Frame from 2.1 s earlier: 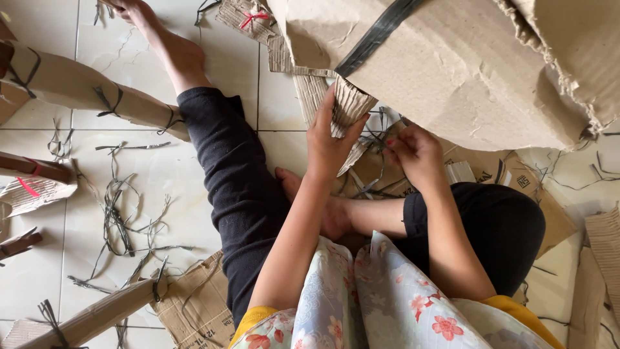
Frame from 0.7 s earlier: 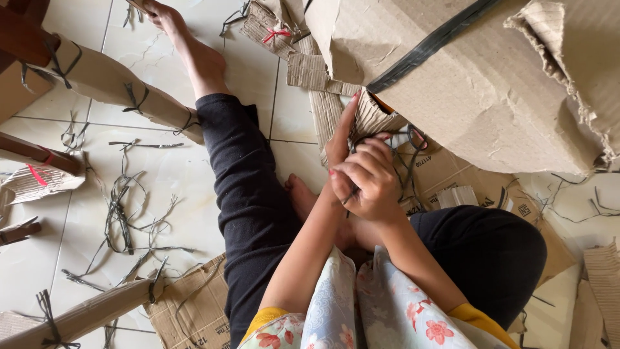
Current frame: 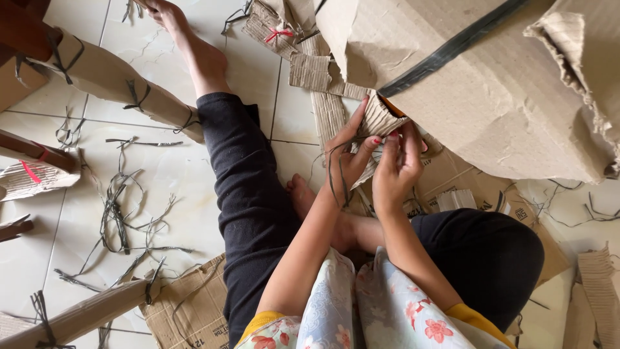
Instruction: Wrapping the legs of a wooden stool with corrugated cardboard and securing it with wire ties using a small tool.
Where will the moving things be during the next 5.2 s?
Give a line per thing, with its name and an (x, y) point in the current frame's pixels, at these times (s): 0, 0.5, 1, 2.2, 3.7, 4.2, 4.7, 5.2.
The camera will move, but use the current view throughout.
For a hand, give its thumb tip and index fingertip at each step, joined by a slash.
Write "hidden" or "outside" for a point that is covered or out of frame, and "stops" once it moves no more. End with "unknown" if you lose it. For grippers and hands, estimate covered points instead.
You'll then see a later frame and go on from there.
black plastic tie string: (339, 155) (338, 116) (340, 128) (366, 134) (359, 138) (383, 143) (351, 147) (377, 137)
left hand: (379, 135)/(362, 101) (365, 115)/(361, 104) (373, 114)/(363, 103) (339, 136)/(336, 121) (353, 136)/(355, 121) (378, 130)/(375, 131) (377, 146)/(385, 138) (385, 131)/(384, 133)
right hand: (393, 136)/(405, 117) (363, 120)/(383, 104) (365, 117)/(408, 105) (377, 134)/(380, 135) (360, 148)/(356, 149) (371, 162)/(368, 167) (355, 141)/(349, 143) (390, 145)/(386, 143)

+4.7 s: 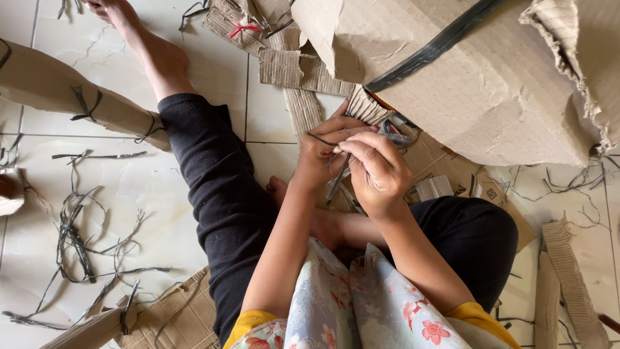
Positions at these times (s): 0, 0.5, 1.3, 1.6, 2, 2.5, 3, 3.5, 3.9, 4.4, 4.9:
black plastic tie string: (339, 147) (364, 135) (355, 130) (359, 131) (358, 134) (360, 135) (358, 127) (356, 124) (357, 125) (360, 140) (379, 150)
left hand: (365, 144)/(372, 135) (371, 127)/(370, 130) (345, 105)/(337, 94) (349, 138)/(363, 143) (353, 140)/(352, 137) (328, 129)/(341, 137) (333, 115)/(345, 123) (317, 111)/(327, 117) (364, 136)/(353, 125) (368, 129)/(366, 131) (373, 130)/(376, 131)
right hand: (343, 140)/(338, 143) (377, 141)/(373, 140) (375, 135)/(365, 139) (369, 138)/(365, 141) (366, 140)/(361, 142) (369, 142)/(377, 147) (374, 152)/(383, 163) (382, 128)/(386, 137) (375, 123)/(382, 135) (377, 128)/(383, 139) (376, 161)/(385, 171)

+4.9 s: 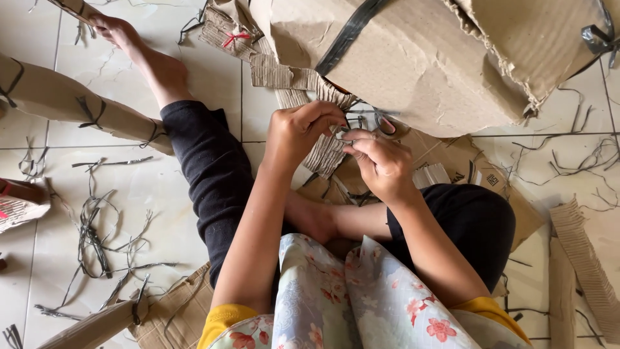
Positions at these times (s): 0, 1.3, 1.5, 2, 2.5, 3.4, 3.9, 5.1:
black plastic tie string: (344, 133) (339, 116) (336, 118) (338, 118) stops
left hand: (336, 114)/(338, 115) (334, 114)/(334, 113) (330, 116)/(330, 114) (339, 119)/(319, 104) (337, 121)/(317, 108) (324, 127)/(302, 102) (333, 117)/(318, 96) (313, 109)/(305, 109)
right hand: (342, 144)/(352, 153) (353, 123)/(348, 124) (345, 121)/(344, 121) (346, 122)/(348, 117) (347, 133)/(347, 121) (348, 114)/(339, 120) (350, 118)/(343, 121) (357, 125)/(361, 130)

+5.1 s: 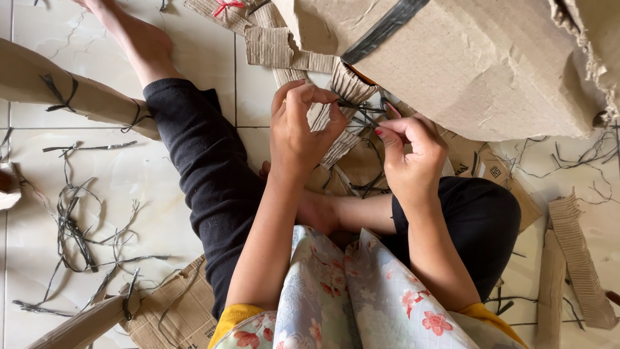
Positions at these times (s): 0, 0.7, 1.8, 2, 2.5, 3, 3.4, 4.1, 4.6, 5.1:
black plastic tie string: hidden hidden (369, 152) (391, 156) (401, 144) (395, 140) (347, 141) (328, 128) (315, 131) (337, 137)
left hand: (328, 101)/(320, 102) (322, 98)/(309, 104) (341, 193)/(342, 189) (336, 192)/(341, 185) (319, 163)/(315, 151) (346, 131)/(322, 105) (346, 128)/(323, 106) (310, 113)/(311, 97) (310, 138)/(314, 131) (334, 148)/(349, 143)
right hand: (377, 121)/(381, 126) (377, 83)/(378, 96) (367, 157)/(370, 161) (389, 150)/(389, 152) (402, 140)/(406, 139) (397, 130)/(399, 133) (349, 127)/(347, 125) (327, 135)/(335, 128) (319, 133)/(330, 126) (361, 150)/(360, 145)

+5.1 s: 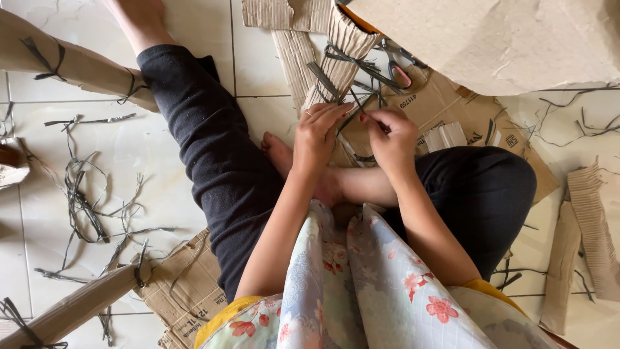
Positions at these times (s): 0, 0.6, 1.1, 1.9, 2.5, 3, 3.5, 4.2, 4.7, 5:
black plastic tie string: (339, 101) (347, 103) (344, 115) (345, 119) (344, 114) (322, 106) (322, 97) (331, 96) (337, 99) (347, 99)
left hand: (336, 113)/(352, 106) (347, 120)/(353, 118) (340, 118)/(342, 119) (335, 123)/(345, 128) (332, 116)/(327, 121) (316, 99)/(314, 108) (302, 91)/(302, 102) (326, 97)/(326, 98) (329, 95)/(332, 100) (336, 98)/(335, 100)
right hand: (365, 114)/(364, 109) (371, 118)/(350, 109) (360, 115)/(354, 114) (341, 120)/(346, 112) (369, 111)/(362, 127) (339, 135)/(356, 144) (361, 104)/(370, 112) (349, 97)/(360, 104) (356, 92)/(353, 98) (364, 101)/(368, 108)

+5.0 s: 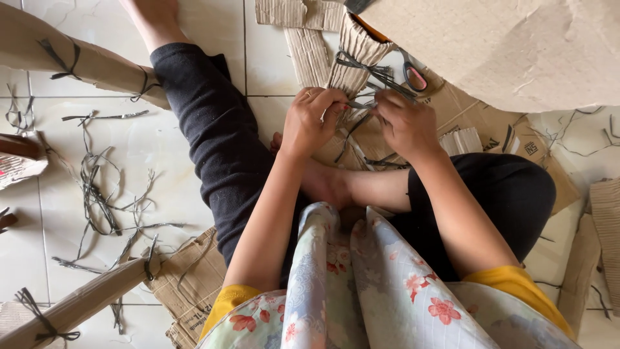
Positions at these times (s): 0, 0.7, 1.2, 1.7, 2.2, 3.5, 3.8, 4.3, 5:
black plastic tie string: (356, 103) (348, 106) (347, 99) (341, 93) (343, 95) (345, 106) stops
left hand: (345, 102)/(344, 105) (348, 107)/(347, 105) (339, 100)/(335, 97) (337, 115)/(324, 92) (340, 108)/(321, 106) (338, 115)/(316, 118) (339, 118)/(318, 124) (344, 117)/(316, 111) (322, 102)/(306, 113)
right hand: (374, 105)/(378, 113) (348, 114)/(350, 113) (352, 108)/(347, 105) (358, 104)/(345, 100) (347, 105)/(344, 103) (345, 111)/(346, 106) (345, 110)/(347, 108) (347, 109)/(347, 110) (356, 105)/(355, 108)

